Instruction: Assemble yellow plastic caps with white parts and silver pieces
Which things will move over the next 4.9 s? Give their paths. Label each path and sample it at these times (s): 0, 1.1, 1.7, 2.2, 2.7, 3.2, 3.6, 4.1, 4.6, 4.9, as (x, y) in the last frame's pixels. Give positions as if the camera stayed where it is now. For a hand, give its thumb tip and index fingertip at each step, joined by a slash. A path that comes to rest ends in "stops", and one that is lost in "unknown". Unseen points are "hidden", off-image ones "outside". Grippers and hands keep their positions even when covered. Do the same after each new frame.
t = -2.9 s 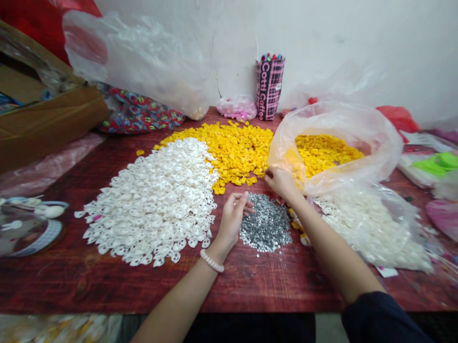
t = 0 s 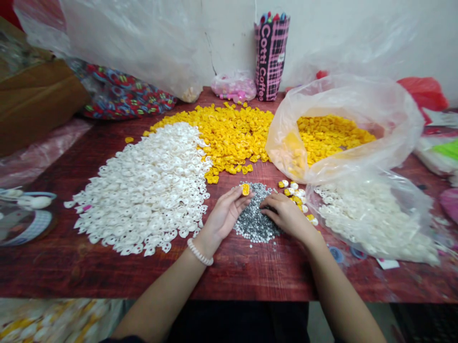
yellow plastic cap: (245, 190) (261, 205) (261, 206) (262, 208) (260, 206) (258, 201) (252, 198) (248, 193) (230, 185) (236, 185)
left hand: (243, 191)/(247, 189) (260, 205)/(263, 201) (261, 205)/(263, 202) (261, 207)/(264, 203) (261, 205)/(263, 202) (256, 203)/(260, 194) (250, 197)/(255, 193) (244, 192)/(247, 191) (227, 182)/(228, 184) (233, 186)/(235, 186)
right hand: (261, 210)/(260, 210) (265, 200)/(260, 200) (266, 203)/(259, 200) (266, 200)/(262, 199) (266, 203)/(257, 198) (307, 175)/(297, 167) (310, 160)/(310, 157) (314, 154)/(312, 150) (231, 226)/(222, 218) (232, 222)/(229, 213)

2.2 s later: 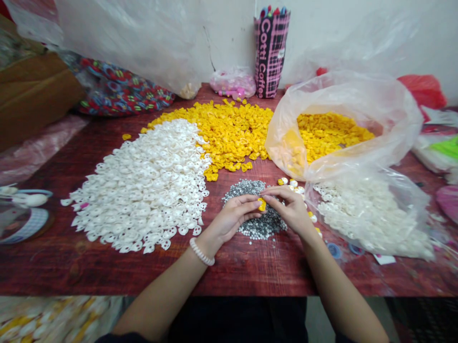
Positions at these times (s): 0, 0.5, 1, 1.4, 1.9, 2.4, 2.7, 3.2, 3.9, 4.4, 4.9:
yellow plastic cap: (262, 205) (260, 204) (259, 199) (252, 195) (248, 190) (230, 182) (236, 182) (237, 184) (233, 181) (240, 182) (251, 192)
yellow plastic mating half: hidden hidden hidden hidden hidden (222, 214) (227, 212) (228, 213) (225, 207) (246, 203) (253, 191)
left hand: (261, 205)/(264, 200) (261, 202)/(263, 200) (256, 201)/(260, 192) (250, 195)/(255, 191) (244, 190)/(247, 188) (227, 180)/(228, 181) (233, 183)/(235, 183) (231, 182)/(235, 183) (231, 182)/(232, 179) (239, 187)/(238, 179) (253, 197)/(252, 190)
right hand: (266, 197)/(262, 197) (266, 200)/(257, 196) (307, 173)/(297, 164) (310, 157)/(309, 155) (314, 151)/(312, 148) (231, 223)/(222, 215) (232, 219)/(229, 210) (230, 217)/(226, 208) (227, 214)/(225, 208) (251, 210)/(245, 199) (262, 199)/(251, 189)

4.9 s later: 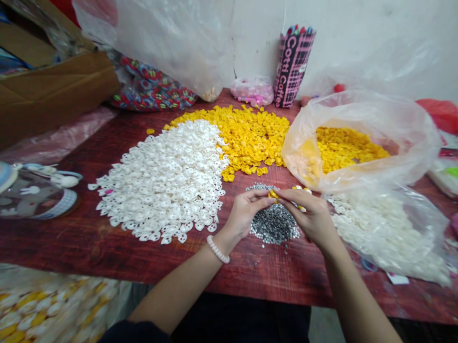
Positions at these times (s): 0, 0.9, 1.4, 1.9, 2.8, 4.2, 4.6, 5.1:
yellow plastic cap: (272, 194) (274, 201) (277, 200) (278, 204) (282, 211) (291, 195) (291, 196) (285, 202)
yellow plastic mating half: (275, 194) (275, 199) (278, 199) (279, 204) (282, 211) (291, 195) (291, 196) (285, 203)
white perforated plastic part: hidden hidden hidden hidden hidden hidden (233, 189) (278, 200)
left hand: (274, 200)/(273, 193) (279, 205)/(274, 196) (277, 205)/(277, 192) (276, 204)/(277, 198) (280, 205)/(277, 220) (227, 193)/(227, 190) (234, 189)/(234, 190) (283, 201)/(280, 201)
right hand: (283, 202)/(274, 192) (278, 208)/(274, 199) (278, 209)/(275, 195) (277, 213)/(276, 200) (278, 215)/(279, 216) (296, 198)/(293, 189) (293, 201)/(292, 192) (283, 207)/(287, 198)

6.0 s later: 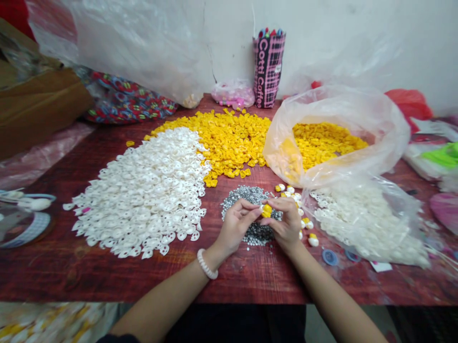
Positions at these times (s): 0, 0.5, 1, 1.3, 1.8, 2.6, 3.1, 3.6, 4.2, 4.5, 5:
yellow plastic cap: (266, 211) (268, 212) (262, 206) (254, 198) (249, 195) (244, 196) (258, 212) (261, 215) hidden hidden hidden
yellow plastic mating half: (267, 212) (268, 213) (262, 206) (254, 198) (249, 195) (244, 196) (258, 212) (261, 215) hidden hidden hidden
white perforated plastic part: (261, 208) (263, 208) (262, 211) (255, 204) (249, 200) (244, 201) (262, 215) (265, 218) hidden hidden hidden
white plastic shell: hidden hidden hidden hidden (316, 200) (233, 225) (267, 211) (266, 218) hidden hidden hidden
left hand: (260, 210)/(257, 210) (263, 211)/(263, 205) (261, 211)/(255, 210) (253, 201)/(257, 191) (246, 196)/(251, 196) (241, 195)/(246, 195) (263, 223)/(257, 210) (269, 223)/(258, 218) (236, 187)/(234, 188) (228, 184)/(229, 187) (237, 188)/(242, 185)
right hand: (261, 216)/(269, 205) (263, 216)/(269, 206) (258, 216)/(258, 201) (319, 195)/(319, 196) (316, 203)/(313, 204) (238, 232)/(229, 225) (269, 216)/(265, 206) (266, 226)/(263, 212) (300, 199)/(303, 189) (261, 179)/(258, 173) (243, 191)/(239, 182)

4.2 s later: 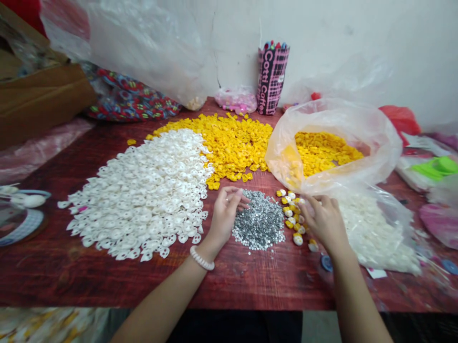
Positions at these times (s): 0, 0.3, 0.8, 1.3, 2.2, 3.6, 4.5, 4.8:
yellow plastic cap: hidden hidden (246, 192) (245, 198) (242, 196) (241, 195) (245, 196) (253, 203)
left hand: (241, 191)/(239, 192) (233, 187)/(234, 191) (242, 192)/(246, 189) (242, 192)/(246, 198) (239, 188)/(241, 195) (238, 188)/(240, 195) (243, 192)/(247, 196) (252, 199)/(256, 201)
right hand: (301, 204)/(303, 195) (263, 184)/(260, 177) (247, 195)/(243, 186) (276, 209)/(275, 199) unknown

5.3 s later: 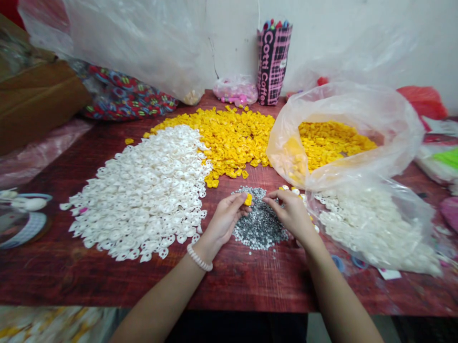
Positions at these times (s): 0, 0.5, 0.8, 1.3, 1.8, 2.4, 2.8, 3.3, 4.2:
yellow plastic cap: (248, 199) (257, 210) (255, 210) (254, 207) (248, 197) (239, 191) (230, 189) (232, 191) (247, 197)
yellow plastic mating half: hidden hidden hidden hidden hidden (304, 172) hidden hidden (263, 198)
left hand: (248, 195)/(251, 200) (256, 204)/(258, 208) (256, 204)/(256, 209) (254, 202)/(256, 206) (243, 195)/(246, 196) (236, 188)/(239, 191) (226, 186)/(232, 191) (228, 186)/(233, 192) (244, 197)/(244, 197)
right hand: (266, 199)/(265, 201) (261, 203)/(258, 204) (260, 204)/(256, 205) (262, 207)/(257, 203) (314, 163)/(311, 162) (300, 169)/(300, 166) (230, 219)/(225, 215) (239, 229)/(224, 220) (267, 208)/(263, 196)

